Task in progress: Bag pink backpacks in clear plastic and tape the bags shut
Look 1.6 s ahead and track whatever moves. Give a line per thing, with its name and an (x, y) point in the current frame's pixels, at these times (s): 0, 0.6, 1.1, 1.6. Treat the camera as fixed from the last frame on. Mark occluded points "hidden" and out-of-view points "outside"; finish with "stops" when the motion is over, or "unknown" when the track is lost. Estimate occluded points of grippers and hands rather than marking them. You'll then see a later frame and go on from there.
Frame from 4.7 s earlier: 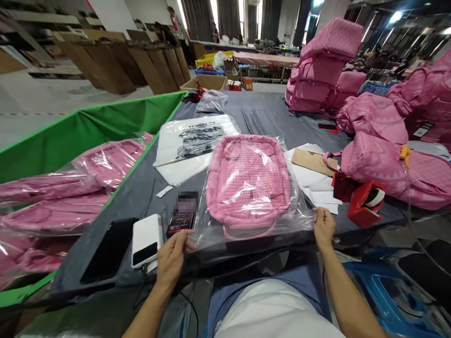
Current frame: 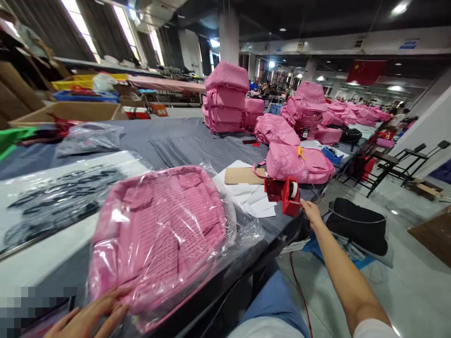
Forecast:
pink backpack: hidden (177, 234) (161, 231) (171, 226)
clear plastic bag: hidden (180, 237) (165, 236) (173, 230)

